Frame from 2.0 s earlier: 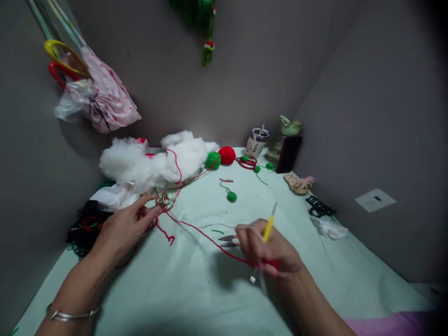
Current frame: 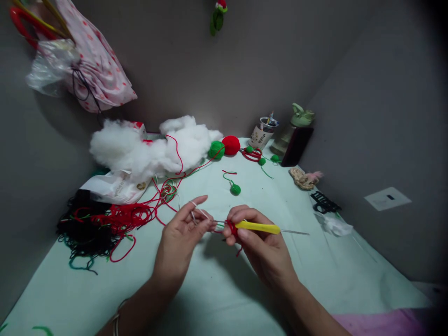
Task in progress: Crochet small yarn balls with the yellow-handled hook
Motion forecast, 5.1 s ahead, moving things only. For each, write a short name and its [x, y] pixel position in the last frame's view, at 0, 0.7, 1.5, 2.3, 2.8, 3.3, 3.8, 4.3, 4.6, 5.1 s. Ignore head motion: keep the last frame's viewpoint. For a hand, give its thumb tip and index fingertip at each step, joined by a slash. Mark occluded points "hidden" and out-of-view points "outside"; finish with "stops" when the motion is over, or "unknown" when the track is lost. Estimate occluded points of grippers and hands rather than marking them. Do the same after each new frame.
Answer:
yellow-handled crochet hook: [259, 227] [258, 223] [252, 276] [274, 261] [248, 284] [274, 221] [248, 243] [257, 237] [261, 234] [259, 234]
small red crochet piece: [232, 228] [240, 244] [216, 247] [228, 251] [224, 242] [218, 239] [220, 233] [228, 231] [234, 231] [231, 233]
white yarn strand: [199, 211] [207, 216] [207, 229] [211, 227] [209, 229] [205, 225] [204, 219] [212, 213] [208, 218] [212, 215]
left hand: [213, 214]/[204, 196] [218, 217]/[216, 207] [231, 232]/[218, 207] [231, 238]/[223, 207] [231, 233]/[216, 205] [225, 225]/[220, 207] [223, 223]/[217, 206] [220, 219]/[221, 208] [226, 230]/[222, 207] [219, 219]/[222, 209]
right hand: [237, 229]/[234, 222] [233, 230]/[230, 227] [231, 247]/[218, 237] [237, 241]/[230, 236] [229, 250]/[217, 242] [252, 219]/[246, 220] [223, 237]/[223, 231] [231, 229]/[234, 227] [235, 226]/[239, 224] [232, 230]/[236, 228]

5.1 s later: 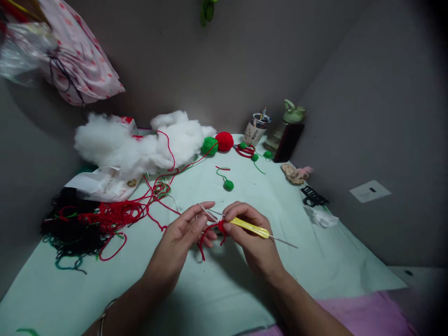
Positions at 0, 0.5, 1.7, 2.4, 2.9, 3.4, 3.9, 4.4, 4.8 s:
yellow-handled crochet hook: [250, 228] [249, 234] [250, 236] [256, 213] [265, 226] [265, 246] [267, 232] stops
small red crochet piece: [223, 228] [218, 229] [213, 233] [214, 232] [214, 232] [218, 234] [216, 229] [215, 231] [209, 229]
white yarn strand: [204, 211] [196, 215] [195, 211] [192, 212] [192, 211] [190, 212] [194, 211] [192, 210] [190, 209]
left hand: [211, 214]/[214, 205] [217, 223]/[211, 201] [218, 230]/[201, 190] [212, 224]/[203, 196] [213, 225]/[203, 197] [214, 227]/[201, 198] [212, 219]/[207, 201] [215, 222]/[207, 202] [214, 225]/[204, 202]
right hand: [223, 225]/[227, 223] [221, 226]/[223, 228] [220, 232]/[212, 232] [239, 213]/[231, 223] [241, 224]/[229, 228] [232, 236]/[219, 238] [238, 228]/[226, 232] stops

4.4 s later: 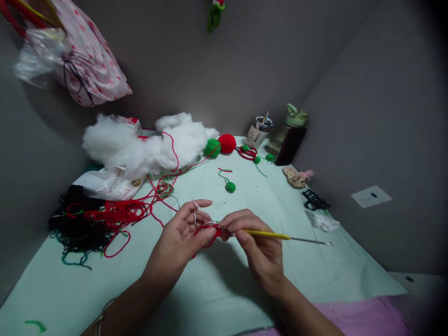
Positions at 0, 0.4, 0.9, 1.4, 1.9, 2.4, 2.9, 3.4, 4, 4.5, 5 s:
yellow-handled crochet hook: [266, 234] [267, 233] [265, 239] [263, 244] [263, 241] [263, 242] [254, 271] [256, 279] [254, 285] [264, 290] [266, 235]
small red crochet piece: [218, 231] [212, 229] [210, 228] [209, 229] [209, 228] [206, 226] [207, 228] [210, 229] [213, 229] [220, 238] [216, 235]
white yarn strand: [196, 210] [194, 209] [193, 209] [194, 212] [189, 212] [191, 210] [195, 219] [193, 210] [197, 211] [209, 223] [205, 216]
left hand: [219, 222]/[210, 203] [217, 225]/[207, 203] [213, 229]/[204, 206] [207, 230]/[207, 208] [207, 230]/[204, 211] [211, 225]/[204, 205] [203, 227]/[208, 221] [204, 217]/[202, 208] [214, 227]/[207, 212] [223, 232]/[224, 211] [217, 229]/[220, 207]
right hand: [239, 229]/[227, 234] [240, 229]/[229, 232] [238, 233]/[226, 235] [232, 235]/[218, 236] [233, 235]/[222, 237] [233, 232]/[221, 234] [224, 244]/[209, 241] [226, 246]/[212, 239] [226, 249]/[213, 237] [224, 252]/[217, 243] [242, 233]/[229, 232]

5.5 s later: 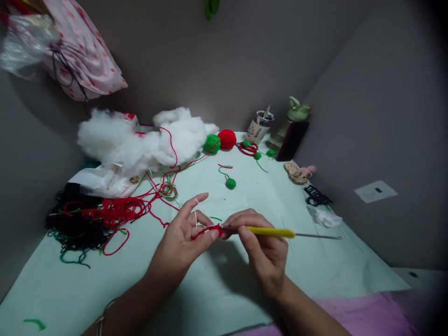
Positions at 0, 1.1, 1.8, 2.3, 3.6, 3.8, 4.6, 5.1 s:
yellow-handled crochet hook: [269, 231] [291, 290] [287, 263] [271, 251] [264, 333] outside outside [288, 290]
small red crochet piece: [217, 231] [225, 266] [212, 272] [216, 268] [209, 272] [215, 269] [215, 269] [212, 278]
white yarn strand: [196, 211] [215, 236] [207, 247] [201, 246] [197, 244] [194, 245] [195, 238] [198, 244]
left hand: [220, 226]/[208, 195] [235, 257]/[228, 222] [221, 263]/[223, 237] [222, 263]/[216, 234] [203, 245]/[207, 233] [203, 251]/[201, 235] [219, 270]/[208, 229] [221, 268]/[211, 228]
right hand: [241, 229]/[230, 228] [243, 269]/[227, 259] [263, 264]/[246, 267] [255, 251]/[240, 259] unknown

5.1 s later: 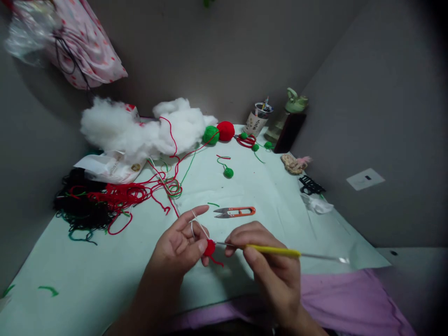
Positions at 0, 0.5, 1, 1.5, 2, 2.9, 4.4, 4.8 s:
yellow-handled crochet hook: [273, 250] [265, 226] [237, 288] [257, 235] [256, 223] [271, 263] [273, 251] [262, 241]
small red crochet piece: [209, 247] [210, 245] [210, 247] [215, 243] [212, 246] [211, 246] [210, 244] [218, 248]
left hand: [216, 237]/[208, 208] [213, 235]/[205, 208] [216, 235]/[214, 211] [219, 240]/[212, 214] [215, 237]/[212, 217] [212, 239]/[208, 218] [211, 237]/[205, 211] [221, 245]/[205, 205]
right hand: [245, 246]/[229, 244] [247, 228]/[235, 232] [222, 253]/[207, 241] [231, 235]/[221, 233] [243, 225]/[232, 231] [237, 253]/[221, 251] [247, 245]/[232, 242] [240, 239]/[226, 238]

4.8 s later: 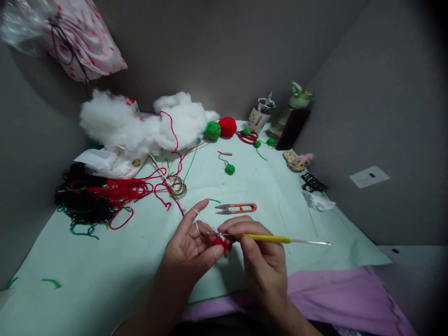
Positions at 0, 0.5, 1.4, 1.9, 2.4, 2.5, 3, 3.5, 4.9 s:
yellow-handled crochet hook: [266, 238] [255, 216] [267, 231] [278, 270] [266, 225] [266, 227] [282, 293] [243, 303] [256, 232]
small red crochet piece: [221, 244] [226, 252] [214, 247] [212, 245] [225, 255] [222, 257] [212, 241] [219, 247] [215, 242]
white yarn strand: [197, 217] [209, 219] [202, 221] [198, 219] [207, 229] [206, 227] [197, 222] [204, 228] [203, 223]
left hand: [224, 241]/[207, 201] [218, 247]/[225, 212] [219, 247]/[215, 211] [219, 247]/[213, 212] [223, 255]/[222, 220] [218, 245]/[219, 220] [214, 237]/[210, 211] [223, 246]/[213, 209] [218, 237]/[214, 212]
right hand: [244, 235]/[229, 234] [248, 219]/[238, 232] [247, 235]/[233, 239] [243, 258]/[226, 250] [251, 231]/[240, 238] [249, 234]/[237, 241] [242, 267]/[221, 254] [220, 260]/[209, 253] [234, 231]/[223, 232]

